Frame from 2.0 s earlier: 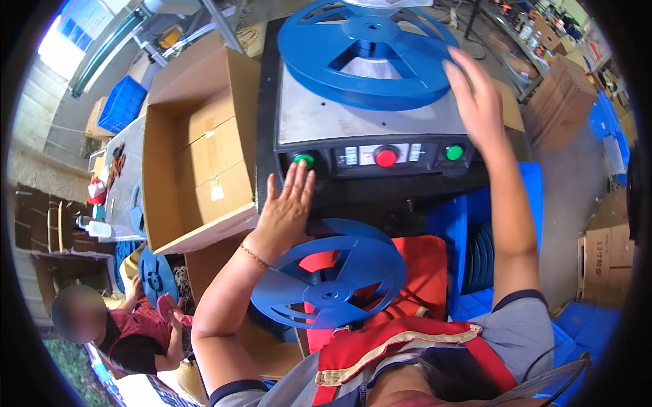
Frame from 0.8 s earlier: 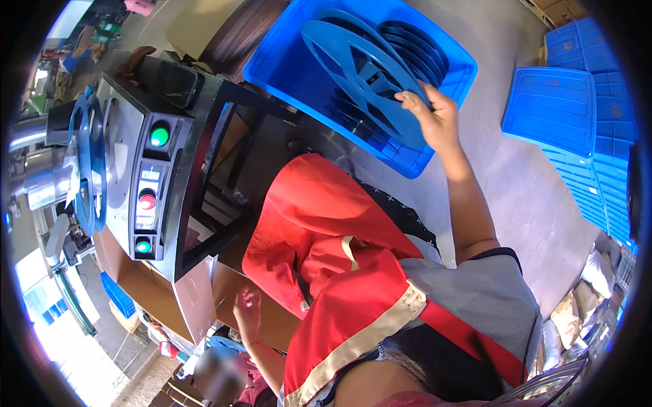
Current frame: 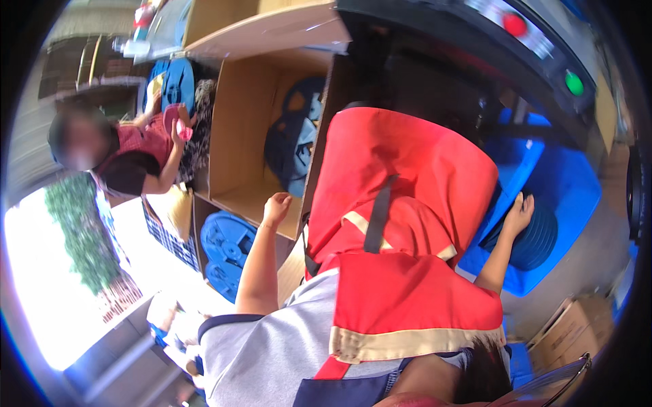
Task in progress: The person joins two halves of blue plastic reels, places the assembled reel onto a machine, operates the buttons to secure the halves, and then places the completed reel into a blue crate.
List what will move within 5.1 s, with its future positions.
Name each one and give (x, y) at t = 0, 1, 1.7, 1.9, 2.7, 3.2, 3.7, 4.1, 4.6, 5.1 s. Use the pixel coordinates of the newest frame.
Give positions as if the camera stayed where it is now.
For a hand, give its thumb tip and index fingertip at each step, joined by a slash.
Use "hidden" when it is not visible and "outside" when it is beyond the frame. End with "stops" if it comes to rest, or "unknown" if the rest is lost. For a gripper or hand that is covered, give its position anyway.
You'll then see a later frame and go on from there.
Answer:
blue plastic reel (two halves): (293, 151) (302, 152) (296, 156) (288, 149) (297, 93) (248, 118) (297, 156) (240, 136) outside outside
left hand: (291, 197)/(288, 196) (338, 136)/(329, 151) (318, 124)/(313, 136) (308, 113)/(304, 127) (275, 81)/(283, 81) (307, 137)/(296, 130) (375, 210)/(352, 173) (316, 214)/(286, 190) (266, 106)/(251, 92) (246, 39)/(253, 7)
right hand: (520, 193)/(529, 192) (345, 165)/(340, 160) (342, 167)/(340, 164) (330, 160)/(333, 159) (329, 160)/(331, 158) (283, 150)/(291, 128) (345, 161)/(341, 163) (280, 101)/(283, 110) outside outside

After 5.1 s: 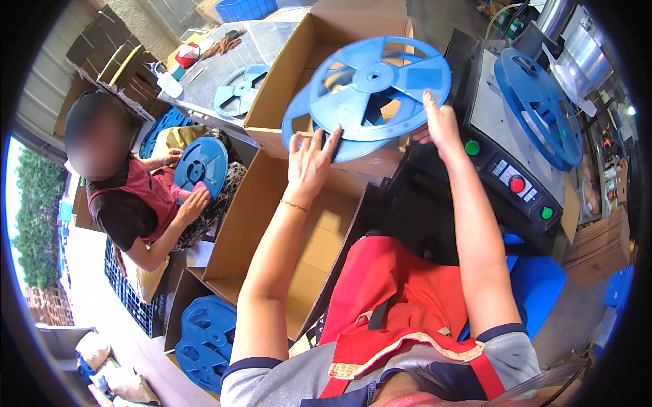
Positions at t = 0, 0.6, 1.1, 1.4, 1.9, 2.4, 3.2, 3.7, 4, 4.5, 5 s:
blue plastic reel (two halves): (373, 86) (347, 152) (446, 253) (416, 272) (423, 279) (470, 287) (473, 281) (466, 296) (452, 298) (451, 289) (435, 289)
left hand: (318, 151)/(337, 126) (314, 236)/(330, 231) (390, 362)/(417, 312) (371, 331)/(392, 317) (401, 296)/(406, 293) (441, 394)/(451, 362) (392, 366)/(421, 340) (436, 327)/(442, 253) (435, 327)/(445, 255) (446, 325)/(448, 258) (445, 331)/(448, 270)
right hand: (431, 89)/(417, 113) (550, 234)/(536, 238) (459, 322)/(436, 316) (429, 306)/(418, 303) (436, 333)/(452, 323) (423, 314)/(464, 270) (454, 329)/(471, 273) (451, 312)/(457, 251) (454, 315)/(454, 251) (450, 323)/(464, 253) (448, 319)/(454, 254)

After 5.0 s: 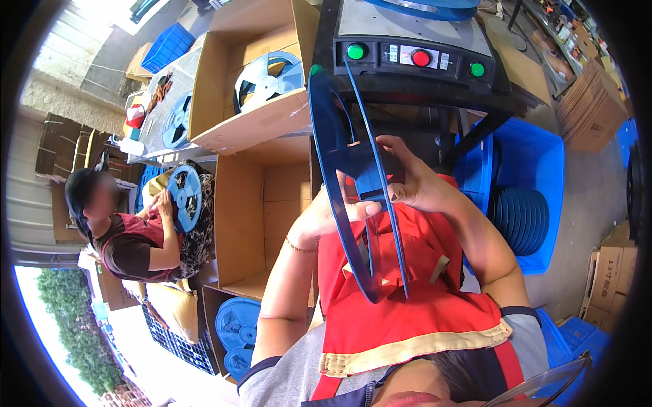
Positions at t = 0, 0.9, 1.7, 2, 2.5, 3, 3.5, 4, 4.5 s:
blue plastic reel: (423, 5) outside (394, 186) (370, 165) (370, 111) (370, 111) (404, 160) (551, 176) (527, 179)
blue plastic reel (two halves): (359, 175) (576, 134) (517, 69) outside outside stops
left hand: (384, 209)/(369, 155) (376, 19)/outside (326, 181)/(338, 153) (342, 174)/(345, 148) (343, 104)/(357, 68) (343, 92)/(353, 66) (379, 133)/(373, 126) (505, 139)/(513, 105) (360, 220)/(354, 204)
right hand: (384, 198)/(375, 141) (558, 151)/(589, 124) (513, 89)/(522, 43) (421, 7)/outside (415, 3)/outside (461, 5)/outside (425, 155)/(429, 109) (563, 207)/(573, 211) (536, 190)/(544, 199)

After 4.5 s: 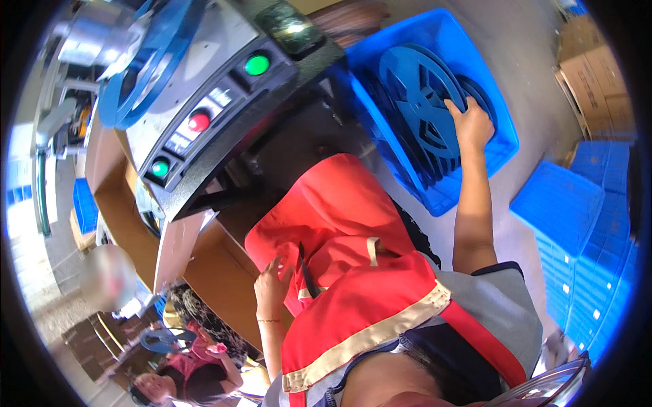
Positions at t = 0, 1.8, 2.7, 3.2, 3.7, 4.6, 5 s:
blue plastic reel (two halves): hidden (164, 202) (146, 216) (147, 266) (219, 307) (239, 278) (257, 280)
left hand: (291, 268)/(278, 256) (207, 201)/(206, 203) (170, 193)/(170, 200) (234, 266)/(216, 268) (201, 291)/(234, 258) (256, 287)/(213, 248) (302, 280)/(237, 248)
right hand: (447, 102)/(465, 103) (386, 142)/(386, 138) (330, 166)/(329, 162) (193, 229)/(191, 220) (288, 276)/(280, 276) (244, 278)/(229, 245) (260, 281)/(235, 241)

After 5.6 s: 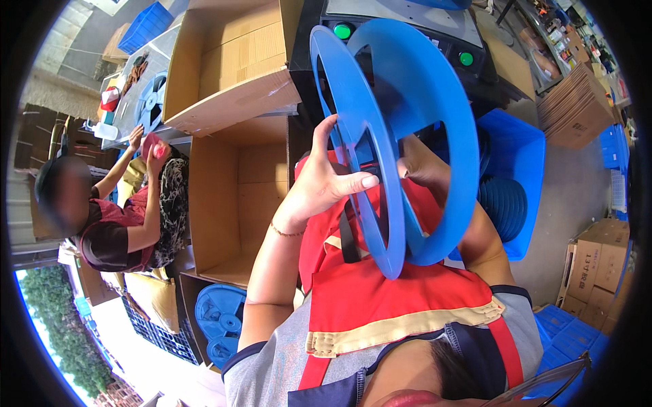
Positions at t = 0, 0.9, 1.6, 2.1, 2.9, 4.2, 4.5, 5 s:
blue plastic reel (two halves): outside outside outside outside outside (366, 124) (358, 131) (518, 190)
blue plastic reel (two halves): (389, 151) (375, 150) (383, 149) (495, 115) (553, 143) outside stops
left hand: (378, 185)/(339, 116) (373, 188)/(345, 118) (397, 188)/(345, 114) (363, 161)/(345, 130) outside (330, 89)/(341, 42) (372, 140)/(383, 130) (394, 163)/(393, 144)
right hand: (387, 182)/(363, 112) (381, 185)/(364, 113) (378, 187)/(365, 122) (490, 141)/(528, 104) (544, 142)/(546, 129) (447, 84)/(465, 65) (418, 150)/(419, 101) (537, 211)/(533, 206)

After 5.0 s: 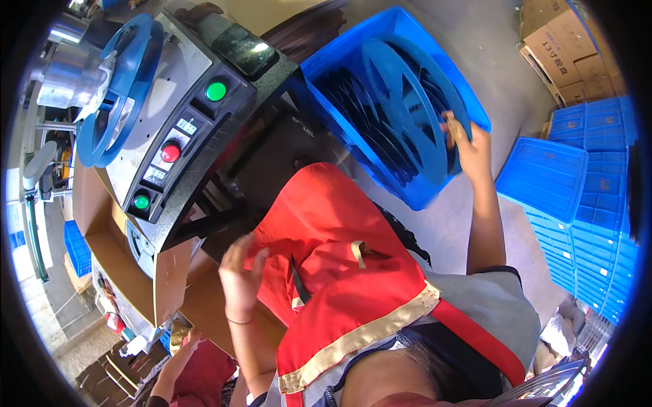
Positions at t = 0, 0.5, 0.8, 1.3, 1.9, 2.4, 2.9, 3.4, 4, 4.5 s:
blue plastic reel (two halves): (413, 107) (384, 96) hidden hidden hidden hidden hidden hidden hidden hidden
cardboard box of blue reel halves: (310, 396) (310, 396) (310, 396) (341, 388) (342, 384) (344, 377) (304, 346) (256, 301) stops
blue plastic reel halves: hidden hidden (363, 397) (363, 397) (363, 397) (363, 397) (363, 397) (363, 397) (291, 304) (218, 302)
left hand: (263, 251)/(248, 238) (298, 326)/(296, 325) (305, 333)/(297, 342) (334, 351)/(336, 352) (320, 345)/(329, 345) (312, 340)/(320, 340) (264, 299)/(273, 300) (207, 235)/(217, 237) (232, 312)/(228, 322) (207, 369)/(208, 370)
right hand: (448, 119)/(441, 114) (398, 87)/(395, 87) (379, 101)/(376, 99) (283, 189)/(281, 184) (284, 216)/(283, 211) (298, 213)/(296, 210) (319, 195)/(317, 192) (332, 189)/(329, 186) (314, 199)/(314, 194) (271, 247)/(263, 239)

